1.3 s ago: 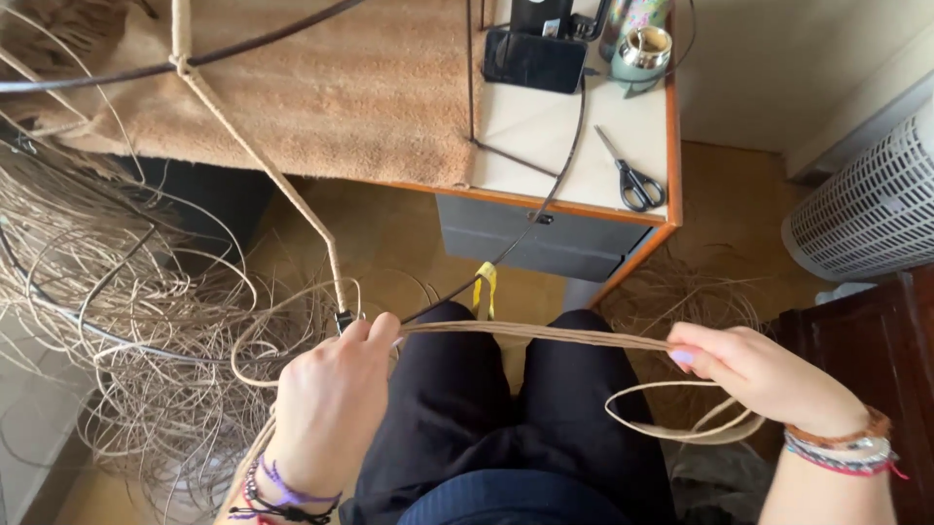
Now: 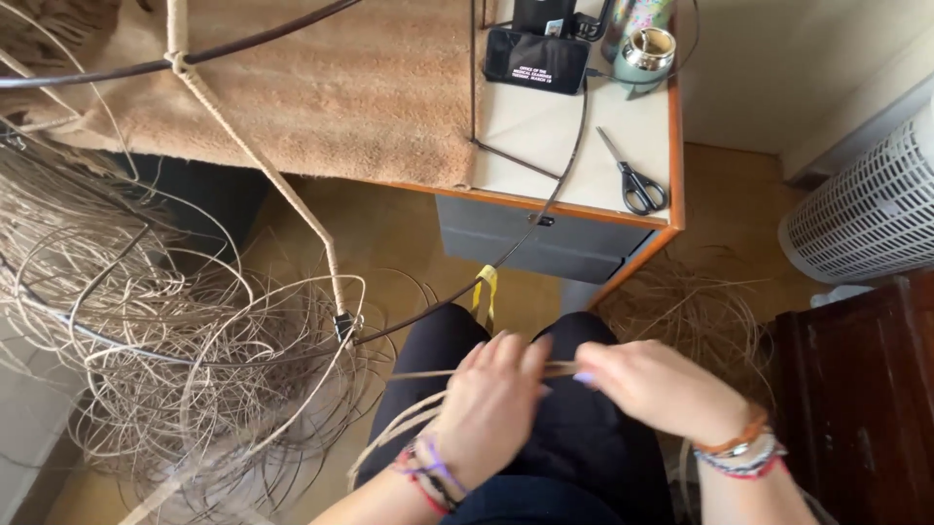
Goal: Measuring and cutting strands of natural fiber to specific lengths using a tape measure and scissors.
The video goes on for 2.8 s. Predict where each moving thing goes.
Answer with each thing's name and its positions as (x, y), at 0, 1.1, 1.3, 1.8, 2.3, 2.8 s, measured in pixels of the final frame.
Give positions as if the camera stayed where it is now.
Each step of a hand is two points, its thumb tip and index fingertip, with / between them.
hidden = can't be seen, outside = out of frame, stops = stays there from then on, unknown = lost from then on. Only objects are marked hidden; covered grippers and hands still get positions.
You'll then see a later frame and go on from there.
bundle of tan fiber strands: (560, 369) (549, 325) (523, 313) (629, 416) (540, 335) (560, 353)
left hand: (545, 390)/(547, 343) (471, 225)/(490, 250) (310, 204)/(327, 219) (616, 450)/(622, 341) (380, 345)/(390, 349) (486, 369)/(501, 362)
right hand: (583, 377)/(609, 385) (561, 370)/(549, 385) (637, 377)/(641, 394) (627, 403)/(620, 414) (675, 369)/(688, 385) (607, 366)/(615, 373)

